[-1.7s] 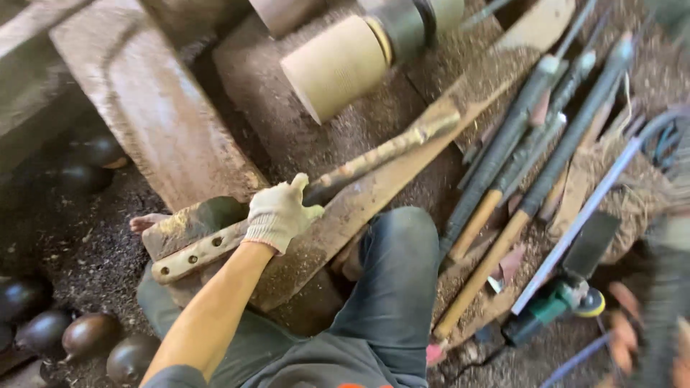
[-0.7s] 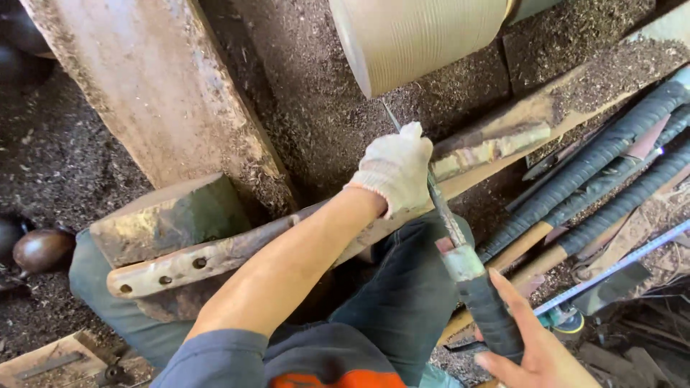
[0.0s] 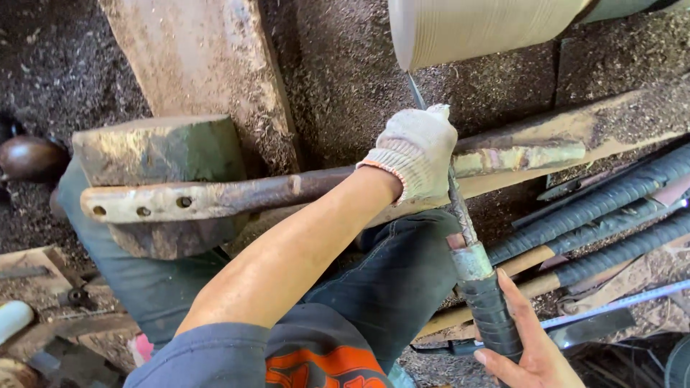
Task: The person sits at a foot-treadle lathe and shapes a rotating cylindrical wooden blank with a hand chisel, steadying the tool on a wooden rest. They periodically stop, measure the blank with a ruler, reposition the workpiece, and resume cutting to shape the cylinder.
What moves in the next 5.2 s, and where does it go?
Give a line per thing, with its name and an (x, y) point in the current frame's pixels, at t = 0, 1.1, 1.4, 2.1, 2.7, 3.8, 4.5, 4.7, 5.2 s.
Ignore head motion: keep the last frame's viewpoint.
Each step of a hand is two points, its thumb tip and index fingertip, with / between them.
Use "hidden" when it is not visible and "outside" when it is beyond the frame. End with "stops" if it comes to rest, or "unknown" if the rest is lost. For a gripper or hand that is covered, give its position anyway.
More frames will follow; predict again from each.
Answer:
long chisel with black-wrapped handle: (470, 259) (462, 256) (454, 255) (438, 250) (463, 251) (461, 248) (445, 239) (446, 231) (475, 233)
left hand: (437, 168)/(433, 147) (435, 171)/(433, 146) (435, 171)/(432, 150) (433, 174)/(437, 146) (439, 162)/(438, 143) (440, 156)/(440, 141) (438, 157)/(443, 138) (440, 147)/(456, 119) (448, 151)/(444, 130)
right hand: (479, 359)/(497, 281) (467, 353)/(492, 278) (453, 349)/(481, 281) (427, 345)/(459, 280) (467, 349)/(485, 275) (461, 346)/(481, 281) (428, 328)/(456, 268) (433, 323)/(457, 260) (474, 332)/(486, 265)

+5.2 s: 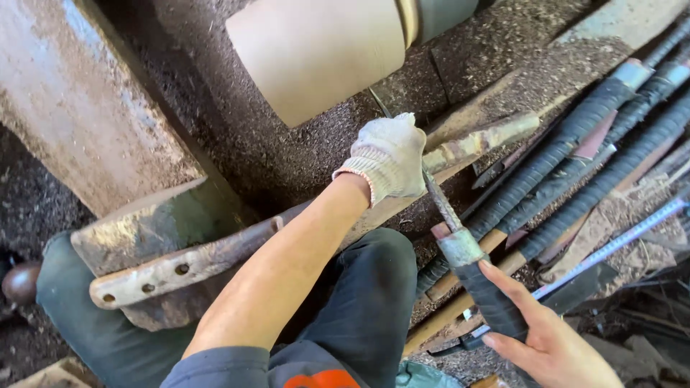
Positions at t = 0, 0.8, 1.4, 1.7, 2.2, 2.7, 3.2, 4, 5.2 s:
long chisel with black-wrapped handle: (459, 246) (450, 238) (448, 257) (451, 303) (460, 257) (437, 261) (412, 266) (408, 266) (405, 263)
wooden tool rest bar with three holes: (307, 211) (307, 211) (307, 211) (307, 211) (318, 194) (270, 240) (286, 208) stops
left hand: (413, 176)/(405, 159) (411, 169)/(409, 153) (429, 182)/(438, 150) (365, 109)/(359, 25) (338, 203)/(329, 150) (285, 239)/(312, 194) (368, 189)/(366, 166) (360, 192)/(358, 176) (361, 195)/(358, 175)
right hand: (487, 342)/(481, 272) (471, 332)/(472, 266) (448, 341)/(471, 278) outside/(481, 340) (497, 369)/(486, 302) unknown

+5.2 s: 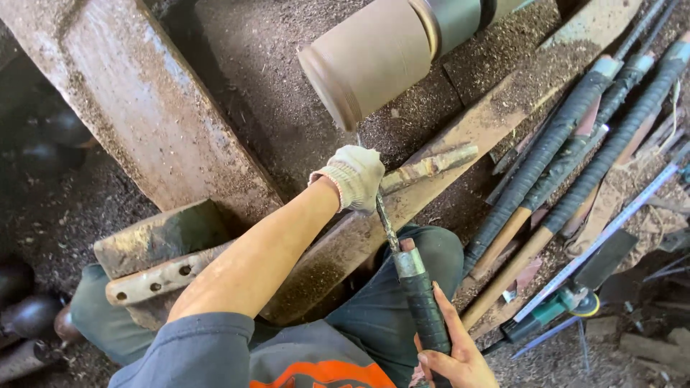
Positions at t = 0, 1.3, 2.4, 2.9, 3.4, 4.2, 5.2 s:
long chisel with black-wrapped handle: (408, 262) (413, 263) (433, 249) (415, 310) (400, 277) (400, 271) (407, 270)
wooden tool rest bar with three holes: (296, 220) (296, 220) (296, 220) (315, 213) (308, 224) stops
left hand: (363, 206)/(360, 189) (369, 204)/(364, 188) (379, 202)/(377, 175) (397, 191)/(395, 178) (366, 204)/(361, 190) (358, 201)/(354, 185) (359, 202)/(359, 185)
right hand: (421, 357)/(433, 283) (424, 358)/(439, 282) (462, 349)/(466, 274) (433, 375)/(430, 353) (397, 380)/(424, 305) (405, 372)/(424, 300) (414, 373)/(428, 296)

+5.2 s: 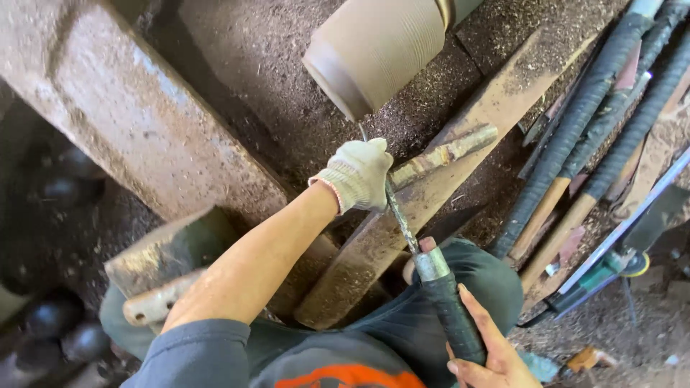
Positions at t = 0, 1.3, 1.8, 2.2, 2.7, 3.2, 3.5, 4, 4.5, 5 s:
long chisel with black-wrapped handle: (430, 263) (413, 265) (411, 260) (410, 252) (414, 254) (417, 256) (418, 266) (412, 270) (399, 260) (402, 255)
wooden tool rest bar with three holes: (313, 218) (313, 218) (313, 218) (313, 218) (313, 218) (313, 218) (258, 209) (269, 213) stops
left hand: (373, 196)/(371, 178) (366, 192)/(368, 174) (364, 187)/(364, 169) (356, 184)/(354, 167) (359, 189)/(355, 172) (357, 202)/(353, 177) (362, 170)/(363, 149) (361, 193)/(359, 175) (350, 181)/(351, 166) (344, 179)/(343, 169)
right hand: (449, 371)/(456, 288) (418, 372)/(439, 291) (417, 363)/(437, 287) (425, 353)/(439, 277) (435, 362)/(442, 282) (439, 362)/(446, 280) (450, 375)/(455, 297) (429, 375)/(442, 297) (416, 366)/(429, 291) (427, 361)/(436, 284)

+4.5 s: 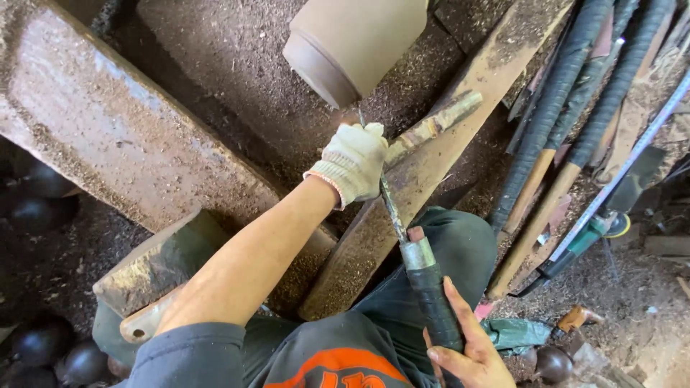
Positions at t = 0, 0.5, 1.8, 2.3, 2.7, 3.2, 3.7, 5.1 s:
long chisel with black-wrapped handle: (416, 252) (419, 248) (422, 253) (423, 252) (427, 251) (433, 250) (428, 247) (427, 244)
right hand: (429, 357)/(443, 283) (440, 352)/(450, 277) (437, 359)/(448, 283) (435, 353)/(449, 282) (448, 357)/(457, 286) (456, 356)/(462, 280) (450, 355)/(458, 277) (447, 349)/(454, 279)

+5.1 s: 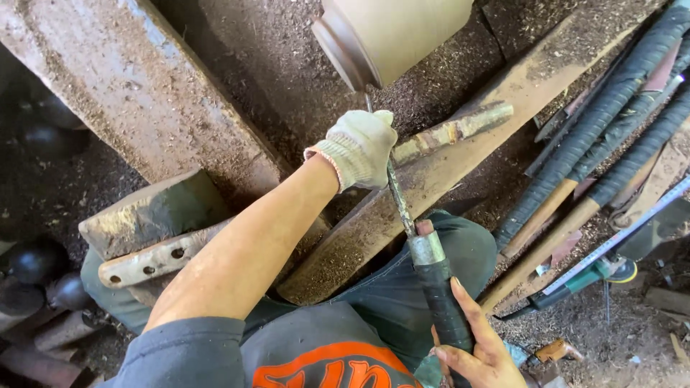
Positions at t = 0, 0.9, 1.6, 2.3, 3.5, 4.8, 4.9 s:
long chisel with black-wrapped handle: (426, 248) (434, 245) (423, 253) (431, 249) (424, 252) (438, 240) (439, 239)
right hand: (440, 355)/(452, 284) (455, 354)/(463, 279) (431, 359)/(451, 289) (446, 353)/(462, 284) (431, 356)/(450, 284) (457, 345)/(470, 273) (463, 345)/(474, 274)

